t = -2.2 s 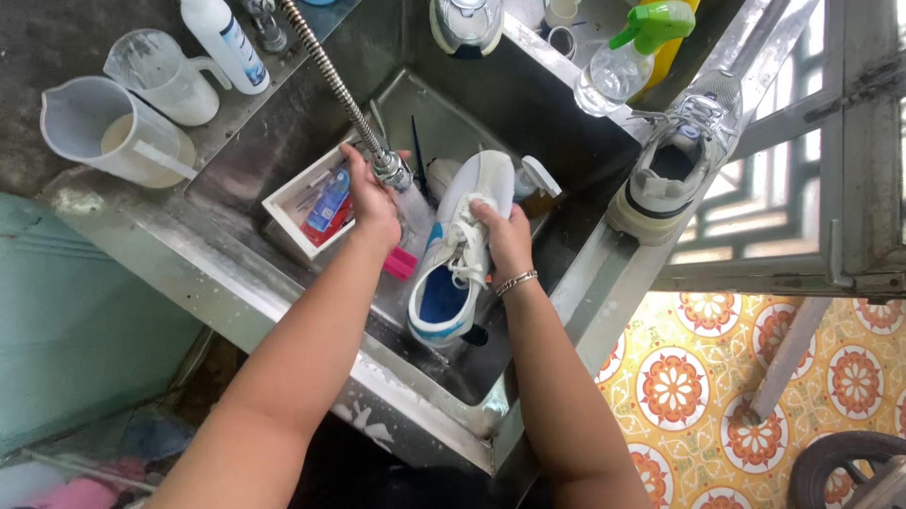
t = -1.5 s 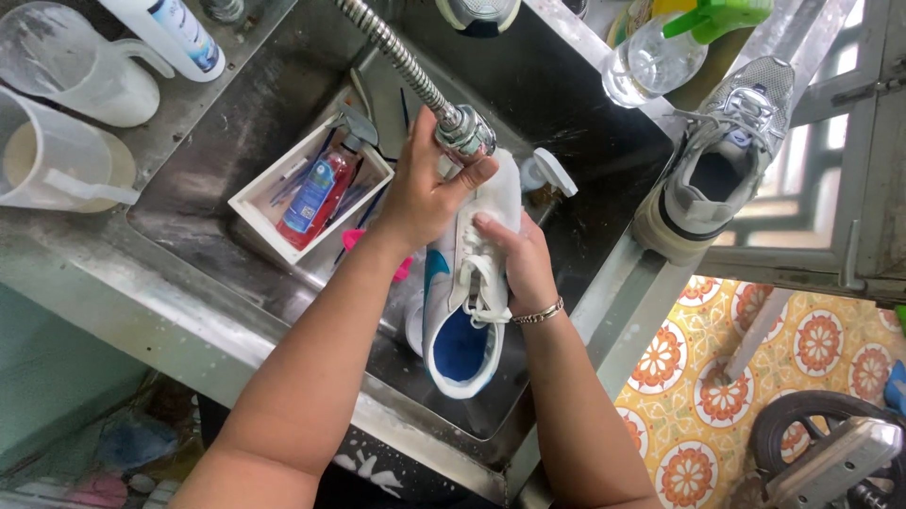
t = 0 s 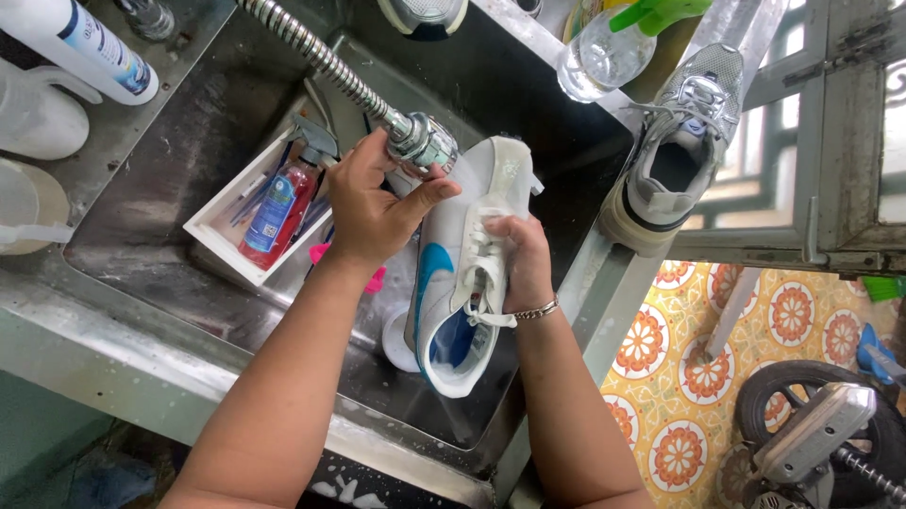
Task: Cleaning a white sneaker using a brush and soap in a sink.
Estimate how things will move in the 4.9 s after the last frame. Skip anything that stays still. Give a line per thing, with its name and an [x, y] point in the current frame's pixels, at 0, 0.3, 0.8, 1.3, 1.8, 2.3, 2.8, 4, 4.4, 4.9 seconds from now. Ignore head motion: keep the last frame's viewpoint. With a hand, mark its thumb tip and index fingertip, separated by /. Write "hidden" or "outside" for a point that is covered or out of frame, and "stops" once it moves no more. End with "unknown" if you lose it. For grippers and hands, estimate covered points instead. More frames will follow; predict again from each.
white sneaker with blue swoosh: [470, 269] [470, 262] [474, 243] [472, 232] [475, 218] [438, 233] [418, 230] [395, 227] [396, 225] [398, 210]
chrome flexible faucet sprayer: [419, 141] [415, 143] [413, 148] [417, 144] [393, 154] stops
left hand: [459, 185]/[430, 161] [455, 186]/[428, 163] [455, 189]/[428, 168] [456, 167]/[427, 125] [472, 197]/[462, 202] [454, 213]/[415, 218] [426, 207]/[363, 182] [399, 211]/[380, 180] [436, 181]/[440, 184] [406, 170]/[415, 159]
right hand: [497, 225]/[478, 212] [503, 220]/[490, 212] [516, 198]/[494, 193] [528, 191]/[498, 175] [518, 188]/[494, 172] [471, 198]/[456, 201] [441, 206]/[434, 195] [416, 219]/[424, 186] [424, 211]/[440, 176] [414, 203]/[430, 183]

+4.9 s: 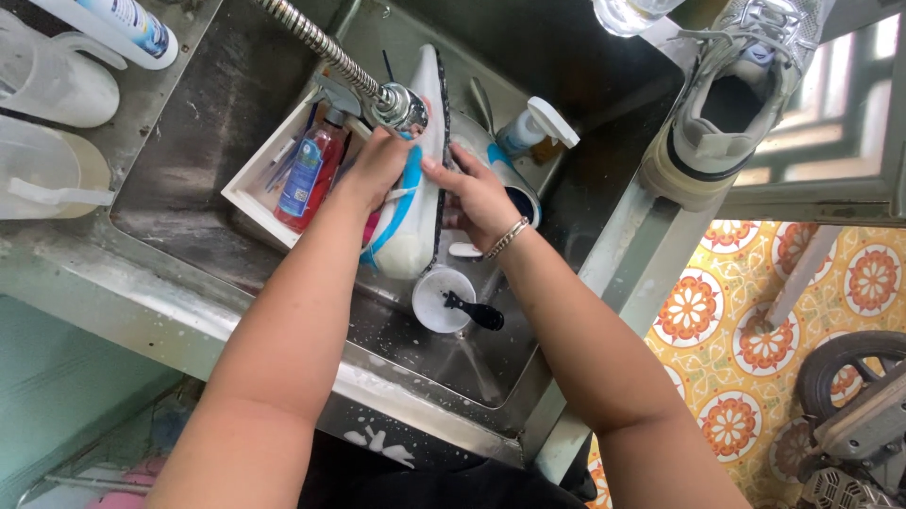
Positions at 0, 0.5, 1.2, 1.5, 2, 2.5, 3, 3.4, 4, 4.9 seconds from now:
white sneaker with blue swoosh: [412, 173] [439, 131] [467, 115] [478, 106] [487, 98] [496, 87] [465, 105] [414, 192] [408, 191] [426, 111]
left hand: [419, 129]/[430, 119] [398, 82]/[416, 109] [446, 114]/[439, 116] [443, 100]/[426, 128] [386, 101]/[413, 107] [402, 108]/[436, 125] [392, 133]/[425, 141] [365, 222]/[388, 224] [406, 213]/[408, 198] [438, 182]/[422, 137]
right hand: [426, 164]/[446, 144] [438, 157]/[485, 104] [458, 128]/[517, 100] [456, 131]/[529, 93] [455, 123]/[539, 101] [466, 115]/[504, 91] [455, 117]/[488, 103] [417, 173]/[433, 162] [409, 174]/[411, 154] [449, 116]/[441, 122]

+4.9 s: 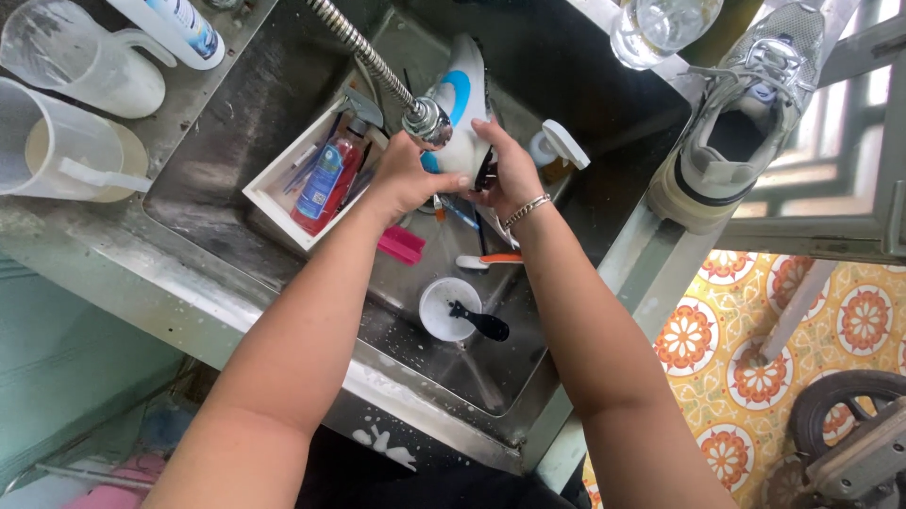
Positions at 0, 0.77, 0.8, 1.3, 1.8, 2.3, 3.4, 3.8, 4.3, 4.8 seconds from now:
white sneaker with blue swoosh: [459, 116] [458, 114] [457, 112] [457, 126] [452, 149] [450, 148] [443, 115] [436, 110] [436, 115] [448, 101]
left hand: [466, 183]/[453, 140] [459, 165]/[444, 134] [458, 175]/[440, 135] [459, 183]/[454, 142] [446, 217]/[461, 183] [424, 158]/[453, 149] [429, 126]/[446, 127] [426, 123]/[440, 126] [414, 107]/[441, 119] [434, 132]/[444, 133]
right hand: [481, 121]/[470, 128] [473, 127]/[463, 124] [474, 127]/[462, 127] [488, 123]/[468, 149] [480, 115]/[439, 157] [453, 166]/[446, 175] [430, 163]/[435, 146] [436, 156]/[434, 148] [424, 192]/[428, 147] [434, 160]/[450, 150]

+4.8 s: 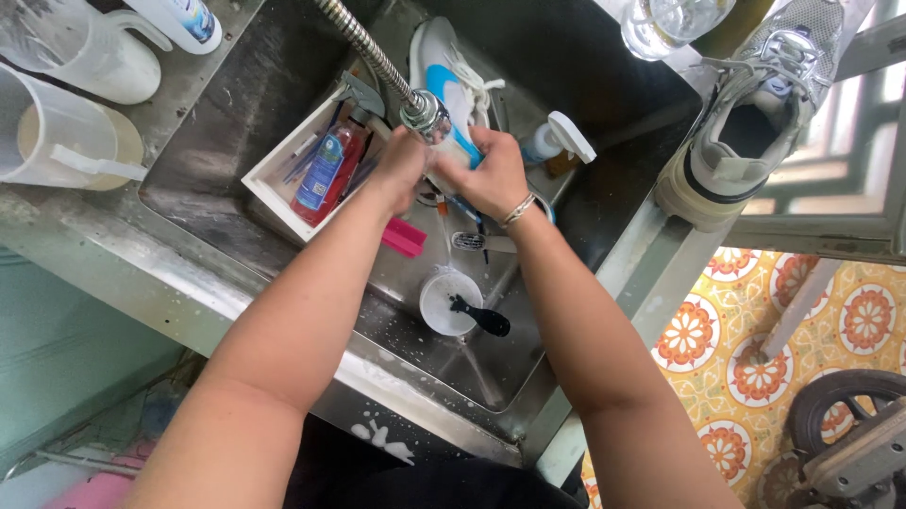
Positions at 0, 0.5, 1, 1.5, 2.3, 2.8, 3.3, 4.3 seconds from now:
white sneaker with blue swoosh: [450, 99] [452, 92] [455, 97] [447, 87] [433, 101] [440, 120] [458, 128] [436, 215]
left hand: [435, 130]/[446, 131] [439, 135]/[446, 130] [428, 123]/[436, 122] [435, 130]/[434, 115] [413, 112]/[437, 117] [406, 105]/[430, 115] [412, 121]/[438, 128] [453, 140]/[444, 107]
right hand: [436, 161]/[452, 150] [438, 164]/[448, 151] [456, 130]/[473, 150] [446, 143]/[460, 135] [436, 195]/[429, 133] [462, 159]/[461, 149] [478, 120]/[449, 129] [415, 206]/[416, 202]

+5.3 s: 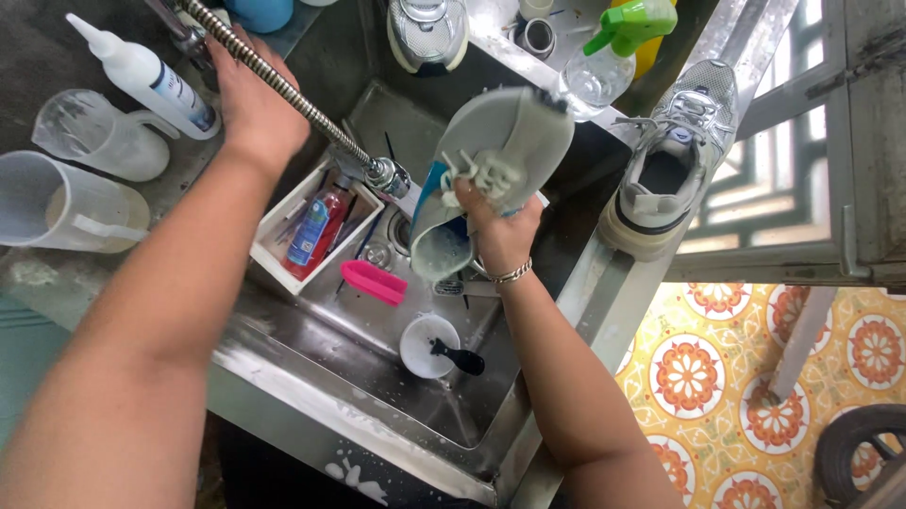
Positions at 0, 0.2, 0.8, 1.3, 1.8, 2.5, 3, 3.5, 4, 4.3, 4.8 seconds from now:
white sneaker with blue swoosh: [484, 173] [463, 222] [454, 261] [631, 431] [705, 502] [499, 480] [467, 492] [476, 486] [475, 485] [549, 481] [750, 442]
left hand: [289, 83]/[260, 41] [273, 85]/[254, 38] [426, 351]/[384, 249] [604, 457]/[612, 407] outside/[742, 474] outside/[481, 497] outside/[490, 492] outside/[509, 492] outside/[509, 492] outside [558, 478]/[567, 456]
right hand: [462, 186]/[475, 169] [456, 214]/[470, 183] [439, 264]/[456, 246] [697, 459]/[681, 408] outside/[708, 490] [601, 500]/[570, 470] [578, 486]/[559, 437] [587, 486]/[583, 440] [582, 492]/[573, 446] outside/[596, 480] outside/[745, 466]

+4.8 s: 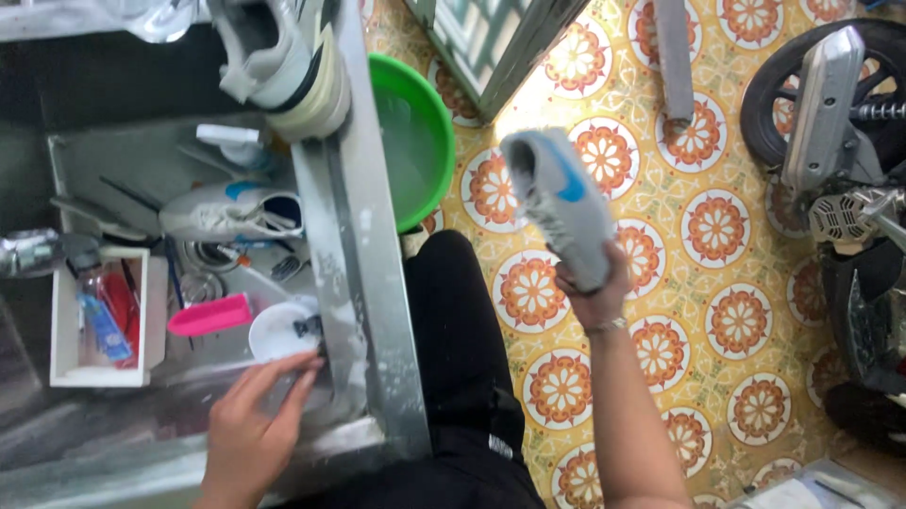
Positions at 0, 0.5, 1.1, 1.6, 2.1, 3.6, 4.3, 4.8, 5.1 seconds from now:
white sneaker with blue swoosh: [561, 205] [430, 154] hidden hidden hidden hidden hidden hidden hidden
white sneaker with blue swoosh: [234, 213] [234, 213] [234, 213] [255, 218] [239, 312] outside [0, 369] [52, 424] [204, 441]
pink scrub brush: [210, 315] [210, 315] [210, 315] [210, 315] [210, 315] [186, 320] [243, 355] [212, 337] [226, 323]
left hand: [315, 378]/[315, 354] [219, 422]/[206, 411] [207, 403]/[197, 394] [182, 427]/[172, 423] [193, 433]/[157, 405] [76, 437]/outside [107, 437]/outside outside outside/[183, 472]
right hand: [612, 241]/[580, 227] [436, 170]/[444, 163] [338, 198]/[346, 182] [299, 227]/[303, 222] [268, 300]/[267, 305] [231, 322]/[228, 302] [293, 346]/[295, 317] [282, 322]/[280, 285] [310, 305]/[290, 245]

